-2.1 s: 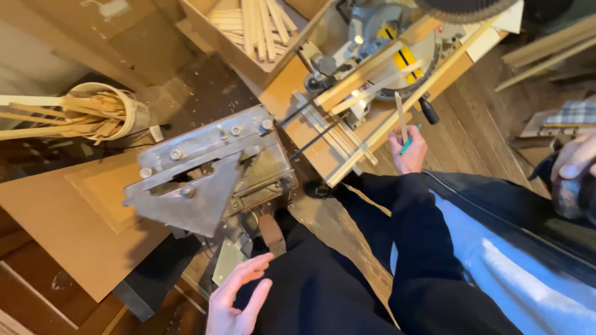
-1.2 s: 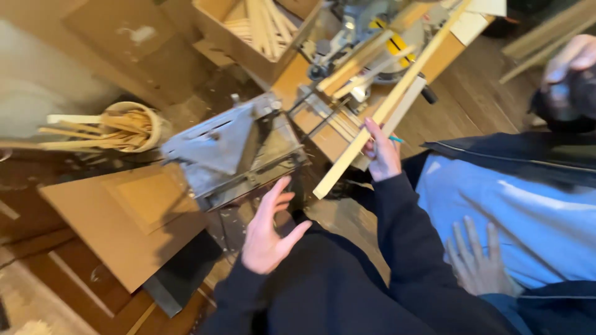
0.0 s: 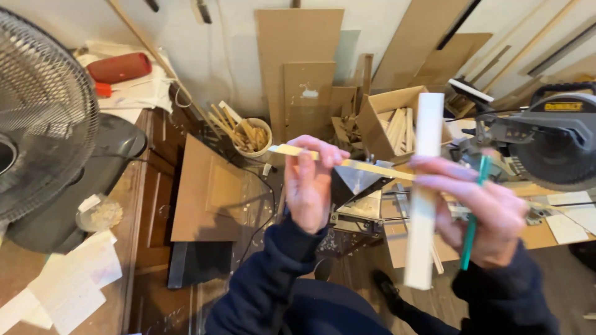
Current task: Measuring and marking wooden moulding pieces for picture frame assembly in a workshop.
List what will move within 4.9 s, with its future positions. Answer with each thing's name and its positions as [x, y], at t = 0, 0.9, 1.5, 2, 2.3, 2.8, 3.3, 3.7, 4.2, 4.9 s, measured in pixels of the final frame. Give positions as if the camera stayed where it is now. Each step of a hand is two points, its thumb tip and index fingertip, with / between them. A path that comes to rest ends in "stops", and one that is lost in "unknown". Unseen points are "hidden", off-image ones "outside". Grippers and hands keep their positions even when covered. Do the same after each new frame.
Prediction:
green pencil: [475, 212] [396, 188] [400, 205] [404, 207] [407, 210] [414, 219] [415, 220] [415, 220] [417, 222] hidden
long wooden moulding strip: [447, 183] [415, 191] [420, 193] [423, 196] [426, 196] [426, 192] [431, 192] [430, 192] [430, 193] [414, 158]
short mitred moulding template: [425, 191] [324, 173] [325, 188] [328, 191] [330, 195] [337, 204] [338, 206] [338, 206] [337, 209] [347, 179]
left hand: [305, 156]/[317, 145] [287, 174]/[309, 158] [275, 186]/[313, 186] [285, 184]/[309, 183] [289, 188]/[313, 189] [296, 196]/[321, 192] [299, 199]/[322, 194] [299, 200]/[322, 194] [321, 225]/[324, 198] [334, 172]/[314, 175]
right hand: [431, 191]/[426, 175] [347, 188]/[377, 195] [352, 203]/[367, 203] [354, 205]/[372, 204] [355, 208]/[371, 205] [362, 212]/[379, 210] [364, 215]/[381, 210] [363, 218]/[381, 212] [365, 221]/[383, 213] [376, 218]/[367, 211]

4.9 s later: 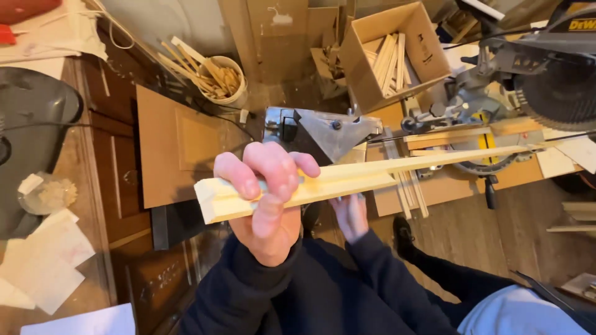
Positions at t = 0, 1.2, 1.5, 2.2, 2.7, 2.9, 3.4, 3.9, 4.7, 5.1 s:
green pencil: hidden [330, 290] [311, 300] [419, 172] [419, 207] [414, 206] [416, 182] [408, 178] [428, 198] [422, 197]
long wooden moulding strip: [396, 166] [440, 228] [426, 229] [453, 166] [449, 168] [450, 169] [446, 174] [421, 170] [397, 164] [394, 161]
short mitred moulding template: [303, 195] hidden hidden [287, 213] [295, 221] [291, 225] [286, 227] [278, 216] [267, 203] [263, 200]
left hand: [282, 190]/[257, 190] [314, 225]/[312, 204] [286, 216]/[310, 213] [245, 220]/[231, 213] [244, 238]/[228, 225] [243, 242]/[227, 226] [230, 244]/[219, 226] [358, 204]/[344, 164] [346, 192]/[324, 154] [345, 192]/[322, 153]
right hand: [352, 185]/[342, 176] [265, 299]/[218, 266] [247, 291]/[204, 284] [372, 208]/[366, 171] [369, 197]/[378, 177] [369, 202]/[376, 181] [375, 213]/[364, 183] [370, 209]/[360, 177] [402, 188]/[395, 176] [394, 187]/[390, 175]

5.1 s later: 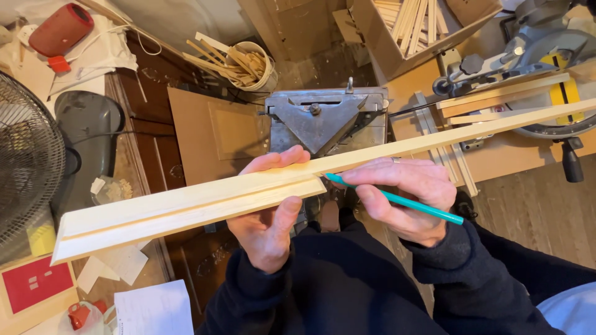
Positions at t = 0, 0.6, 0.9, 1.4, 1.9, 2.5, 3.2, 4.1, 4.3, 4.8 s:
green pencil: [393, 197] [386, 198] [388, 198] [350, 219] [336, 207] [453, 213] [486, 194] [455, 180] [453, 166] [448, 156]
long wooden moulding strip: [359, 157] [359, 158] [358, 158] [371, 153] [381, 144] [354, 145] [352, 171] [411, 166] [412, 159] [401, 153]
short mitred moulding template: [196, 217] [196, 218] [195, 220] [179, 222] [182, 196] [435, 168] [399, 132] [399, 132] [399, 132] hidden
left hand: [300, 197]/[275, 156] [301, 196]/[277, 155] [302, 195]/[278, 156] [284, 199]/[265, 163] [286, 196]/[283, 146] [261, 169]/[262, 145] [255, 204]/[251, 188] [279, 177]/[272, 174] [280, 170]/[285, 154] [296, 161]/[296, 150]
right hand: [361, 187]/[353, 174] [354, 191]/[349, 175] [356, 191]/[350, 178] [324, 217]/[303, 196] [318, 195]/[302, 170] [433, 202]/[446, 198] [477, 176]/[474, 169] [449, 173]/[442, 163] [437, 170]/[436, 161] [429, 161]/[438, 155]

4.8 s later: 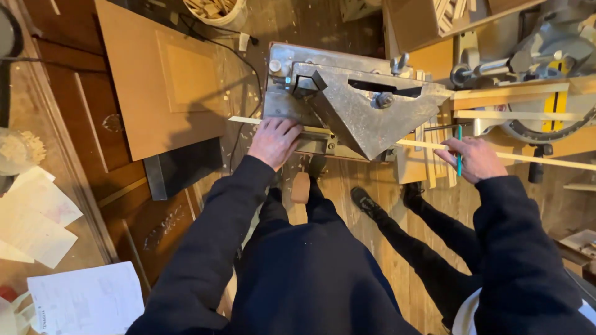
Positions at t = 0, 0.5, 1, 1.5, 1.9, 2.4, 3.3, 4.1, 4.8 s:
green pencil: [459, 150] [405, 166] [391, 163] [396, 153] [397, 150] [397, 150] [396, 151] [398, 136] [393, 130]
long wooden moulding strip: [419, 144] [435, 123] [423, 123] [417, 126] [414, 123] [417, 124] [416, 125] [454, 111] [477, 115]
left hand: [298, 142]/[300, 128] [299, 136]/[302, 124] [300, 130]/[302, 120] [302, 134]/[301, 125] [303, 133]/[303, 124] [303, 131]/[303, 123] [300, 134]/[304, 122] [301, 127]/[301, 118] [281, 138]/[279, 138]
right hand: [439, 153]/[446, 146] [399, 152]/[401, 131] [394, 154]/[396, 146] [384, 148]/[387, 135] [384, 147]/[387, 135] [382, 146]/[387, 137] [382, 148]/[386, 137] [378, 155]/[383, 143] [376, 128]/[383, 115]

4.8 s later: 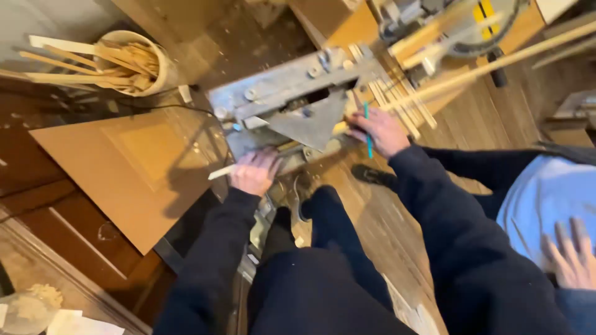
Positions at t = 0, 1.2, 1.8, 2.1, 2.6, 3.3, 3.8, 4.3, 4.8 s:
green pencil: [368, 130] [399, 145] [477, 113] [487, 92] [455, 101] hidden hidden [396, 134] [392, 131]
long wooden moulding strip: [433, 90] [509, 112] [530, 82] [523, 68] [479, 74] [455, 77] stops
short pale moulding piece: hidden [258, 174] [255, 172] [252, 172] [258, 172] [265, 166] stops
left hand: [273, 177]/[272, 177] [288, 165]/[286, 158] [287, 165]/[285, 157] [286, 165]/[283, 159] [290, 166]/[286, 161] [287, 164]/[286, 157] [289, 167]/[286, 158] stops
right hand: [352, 134]/[353, 121] [399, 151]/[387, 143] [470, 105]/[465, 107] [473, 87]/[471, 85] [446, 113]/[446, 95] [373, 119]/[377, 112] [384, 119]/[380, 120] [392, 122]/[385, 133] [382, 122]/[381, 114]

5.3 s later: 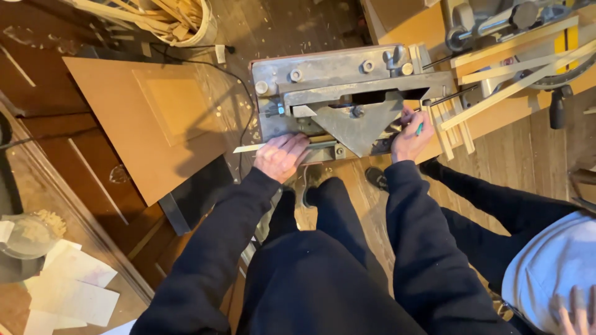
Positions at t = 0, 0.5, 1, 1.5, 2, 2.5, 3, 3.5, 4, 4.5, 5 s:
right hand: [420, 112]/[409, 125] [418, 107]/[410, 105] [416, 107]/[413, 101] [421, 110]/[410, 123] [415, 108]/[410, 105] [419, 111]/[409, 123] [419, 109]/[411, 105] [412, 116]/[420, 106] [419, 111]/[407, 123] [413, 111]/[409, 110] [416, 109]/[413, 105]

